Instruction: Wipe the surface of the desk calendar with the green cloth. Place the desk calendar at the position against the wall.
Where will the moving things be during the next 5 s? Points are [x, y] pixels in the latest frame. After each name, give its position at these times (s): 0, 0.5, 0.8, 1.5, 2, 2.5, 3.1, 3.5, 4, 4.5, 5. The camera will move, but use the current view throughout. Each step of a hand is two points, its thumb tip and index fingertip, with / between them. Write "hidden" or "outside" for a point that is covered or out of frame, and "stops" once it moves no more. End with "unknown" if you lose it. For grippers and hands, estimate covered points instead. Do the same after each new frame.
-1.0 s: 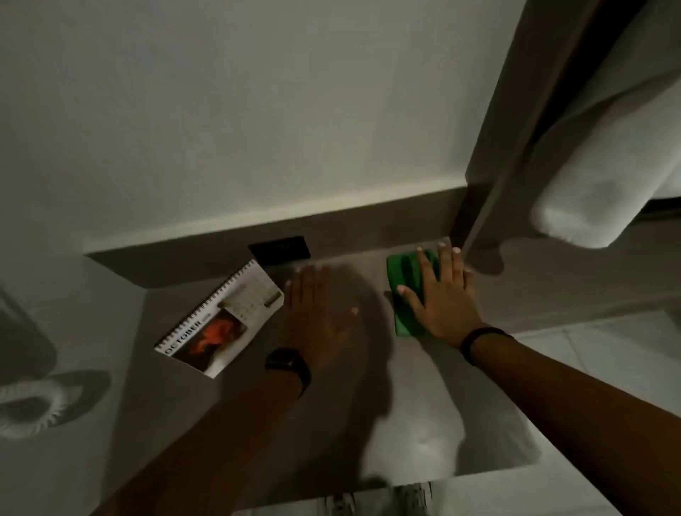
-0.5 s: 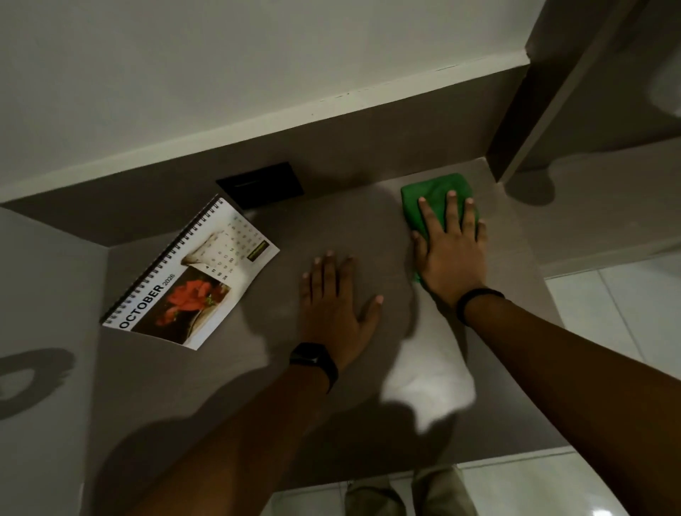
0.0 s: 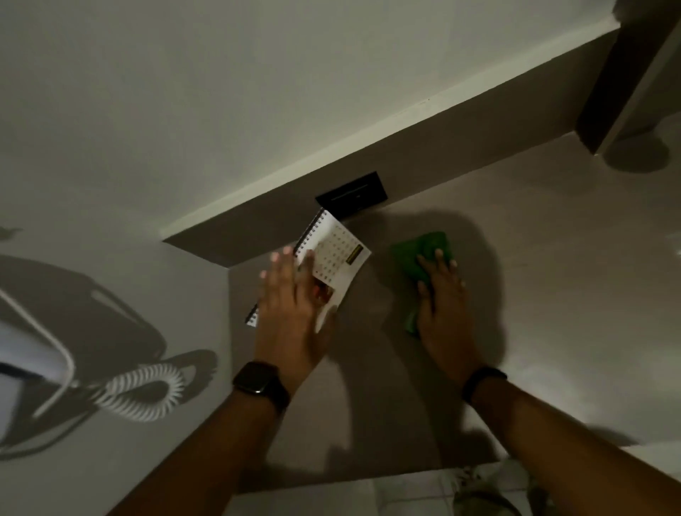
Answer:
green cloth: [424, 277] [315, 288] [339, 262] [346, 265] [342, 250] [349, 261] [327, 273] [470, 238] [568, 219] [564, 232] [564, 232]
spiral-bound desk calendar: [317, 272] [319, 268] [313, 274] [315, 273] [318, 273] [319, 275] [317, 274] [304, 278] [304, 278] [305, 282] [305, 276]
left hand: [334, 307]/[303, 252] [298, 313]/[279, 261] [304, 307]/[278, 256] [305, 303]/[275, 260] [305, 305]/[275, 259] [310, 300]/[276, 258] [304, 304]/[273, 260] [402, 276]/[357, 226] [484, 269]/[444, 236] [337, 318]/[293, 335] [297, 319]/[271, 318]
right hand: [423, 285]/[423, 258] [300, 313]/[304, 274] [314, 278]/[329, 241] [324, 276]/[339, 244] [329, 276]/[329, 234] [339, 295]/[339, 246] [321, 310]/[313, 260] [466, 251]/[468, 208] [520, 242]/[534, 204] [377, 251]/[371, 228] [362, 263]/[346, 233]

